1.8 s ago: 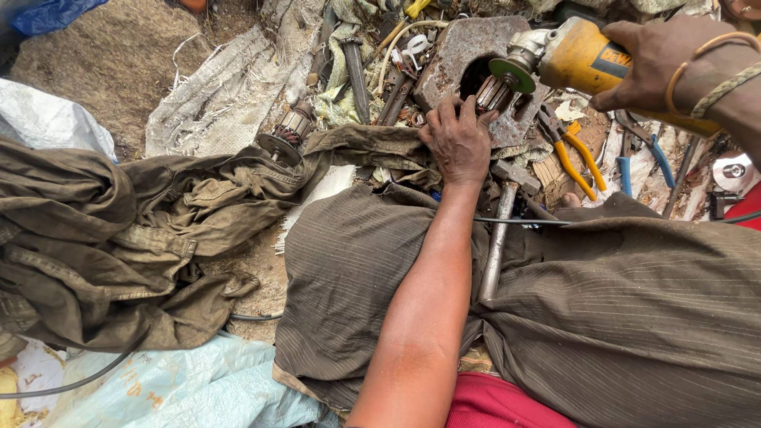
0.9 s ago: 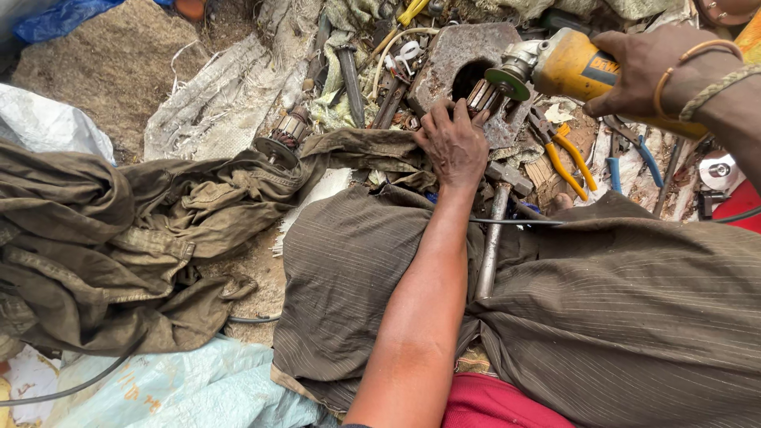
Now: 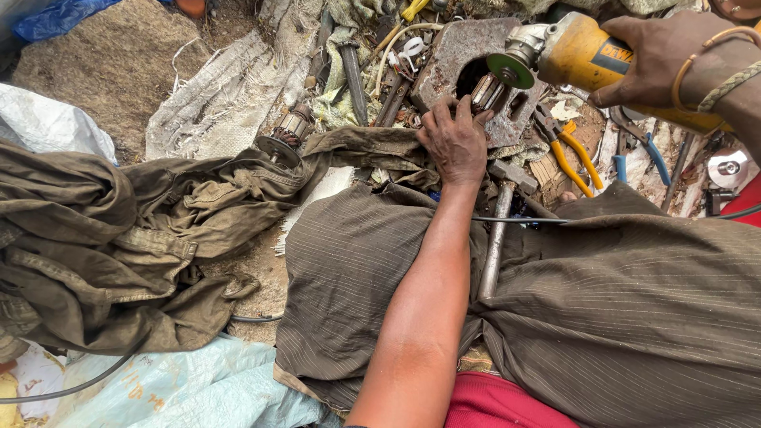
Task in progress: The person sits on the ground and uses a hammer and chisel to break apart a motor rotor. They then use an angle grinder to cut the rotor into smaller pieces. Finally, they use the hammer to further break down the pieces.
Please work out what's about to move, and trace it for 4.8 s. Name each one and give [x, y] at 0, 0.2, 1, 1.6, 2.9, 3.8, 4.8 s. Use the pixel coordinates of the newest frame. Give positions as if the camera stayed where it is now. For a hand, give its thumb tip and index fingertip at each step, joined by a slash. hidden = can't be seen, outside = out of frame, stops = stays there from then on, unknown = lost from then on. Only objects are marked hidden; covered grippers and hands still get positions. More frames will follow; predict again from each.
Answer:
yellow angle grinder with green disc: [601, 61] [598, 59] [598, 66] [605, 65] [600, 76] [598, 65] [645, 88]
right hand: [597, 107]/[621, 31] [597, 108]/[620, 31] [600, 112]/[615, 38] [606, 109]/[627, 33] [600, 120]/[611, 45] [596, 110]/[617, 34] [620, 111]/[643, 81]

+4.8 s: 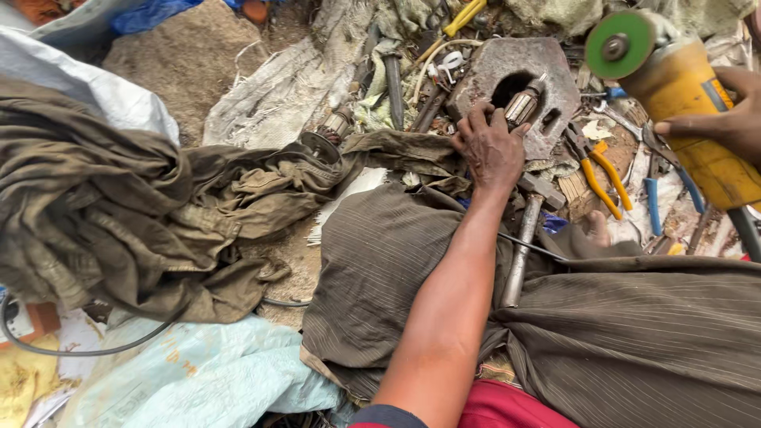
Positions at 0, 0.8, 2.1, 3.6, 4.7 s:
yellow angle grinder with green disc: [683, 109] [683, 111] [666, 67] [641, 139] [673, 164]
grooved metal motor rotor: [521, 107] [408, 62] stops
motor rotor with black fan disc: [329, 134] [329, 134] [329, 134] [319, 13] [454, 71]
left hand: [525, 125]/[499, 114] [342, 114]/[330, 109] [629, 167]/[609, 155] [326, 19]/outside [473, 95]/[463, 81]
right hand: [656, 130]/[680, 103] [647, 120]/[671, 98] [648, 57]/[646, 49] [598, 165]/[608, 165] [527, 249]/[511, 236]

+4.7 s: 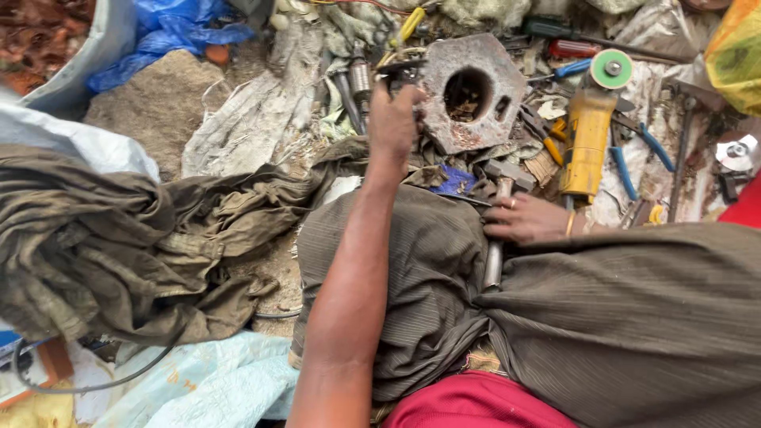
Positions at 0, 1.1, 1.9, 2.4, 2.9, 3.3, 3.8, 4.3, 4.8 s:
metal-handled hammer: [502, 207] hidden [555, 212] [540, 187] [531, 176] [574, 163] [513, 139] [548, 87] [524, 100]
motor rotor with black fan disc: [402, 76] [489, 158] [491, 244] [486, 306] [475, 285] [449, 260] [500, 312] [443, 144] [451, 136]
left hand: [416, 94]/[408, 84] [486, 186]/[484, 150] [471, 260]/[496, 235] [473, 321]/[482, 312] [464, 308]/[471, 285] [437, 283]/[434, 243] [490, 335]/[507, 304] [434, 183]/[438, 147] [448, 161]/[430, 141]
right hand: [506, 232]/[489, 222] [551, 228]/[536, 215] [564, 264]/[524, 246] [569, 173]/[569, 152] [564, 164]/[579, 146] [534, 199]/[540, 178] [533, 176]/[527, 183] [550, 137]/[558, 132] [539, 147]/[550, 130]

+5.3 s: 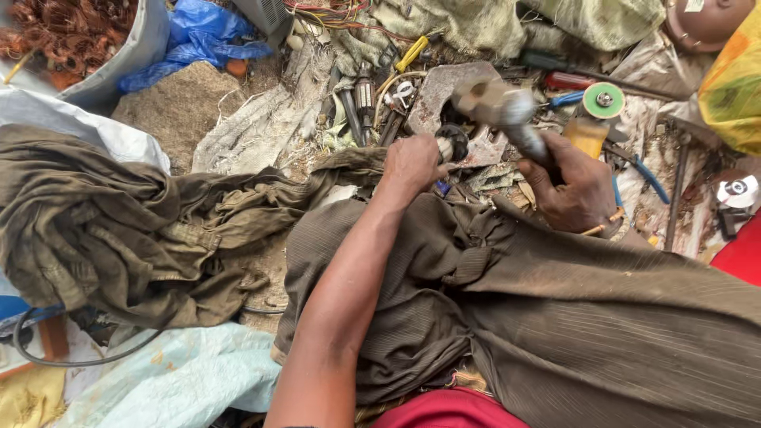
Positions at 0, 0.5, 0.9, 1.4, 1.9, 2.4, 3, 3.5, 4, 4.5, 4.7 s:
metal-handled hammer: [514, 119] [543, 108] [501, 129] [506, 137] [514, 133] [522, 113] [514, 116] [517, 126] [488, 150] [514, 130] [517, 125]
motor rotor with black fan disc: [448, 145] [455, 146] [447, 143] [462, 147] [468, 124] [453, 153] [448, 143] [452, 138] [451, 137] [443, 143] [452, 159]
left hand: [442, 168]/[425, 158] [440, 163]/[434, 158] [445, 158]/[428, 156] [442, 151]/[440, 153] [475, 129]/[467, 111] [438, 157]/[429, 159] [430, 150]/[430, 155] [441, 153]/[439, 147] [453, 145]/[434, 143] [427, 160]/[415, 155] [432, 160]/[424, 158]
right hand: [521, 171]/[534, 145] [535, 162]/[552, 128] [516, 168]/[527, 138] [523, 170]/[536, 141] [520, 168]/[530, 147] [530, 156]/[545, 129] [528, 159]/[540, 134] [521, 170]/[532, 148] [501, 186]/[512, 167] [518, 166]/[526, 146] [525, 169]/[533, 150]

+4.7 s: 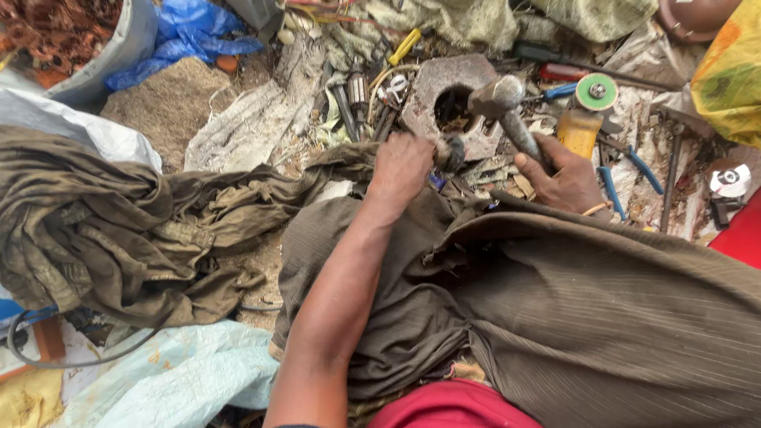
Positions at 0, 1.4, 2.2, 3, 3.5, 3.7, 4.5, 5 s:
metal-handled hammer: [510, 119] [503, 143] [500, 147] [498, 148] [501, 147] [501, 147] [527, 85] [509, 95]
motor rotor with black fan disc: [446, 153] [454, 100] [452, 101] [458, 116] [417, 155] [425, 146] [430, 134] [436, 131]
left hand: [425, 155]/[418, 153] [473, 142]/[462, 137] [444, 216]/[428, 206] [453, 108]/[443, 97] [401, 179]/[394, 151] [404, 160]/[402, 141] [406, 140]/[397, 132] [410, 149]/[407, 142]
right hand: [518, 163]/[526, 144] [510, 179]/[517, 163] [507, 179]/[521, 162] [508, 179]/[519, 174] [508, 177]/[520, 173] [508, 177]/[515, 174] [534, 141]/[548, 119] [518, 146]/[529, 124]

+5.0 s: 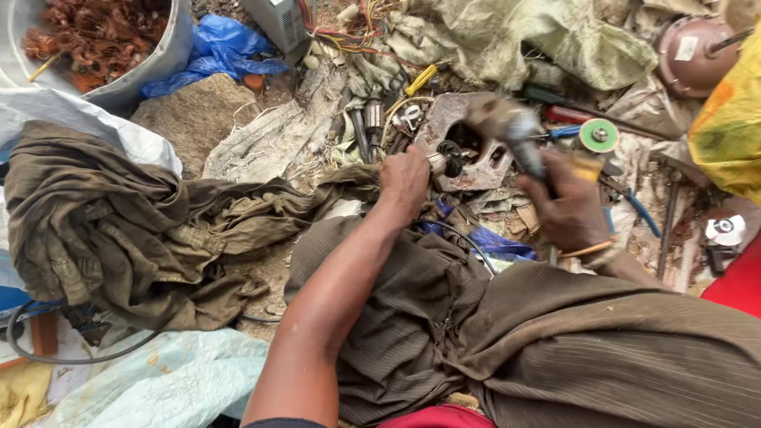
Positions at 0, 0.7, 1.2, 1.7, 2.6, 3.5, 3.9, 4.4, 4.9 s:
metal-handled hammer: [516, 133] [485, 175] [492, 154] [502, 156] [534, 154] [480, 172] [485, 172] [539, 127] [525, 134]
left hand: [418, 175]/[415, 168] [423, 171]/[420, 166] [424, 172]/[417, 174] [426, 189]/[416, 171] [421, 179]/[417, 173] [423, 186]/[425, 183] [423, 183]/[424, 176] [442, 189]/[425, 155] [430, 193]/[422, 182]
right hand: [523, 181]/[534, 161] [496, 199]/[507, 180] [505, 187]/[518, 179] [512, 196]/[528, 187] [506, 189]/[515, 182] [506, 184]/[518, 181] [513, 187]/[519, 173] [541, 168]/[559, 170] [531, 182]/[550, 177]

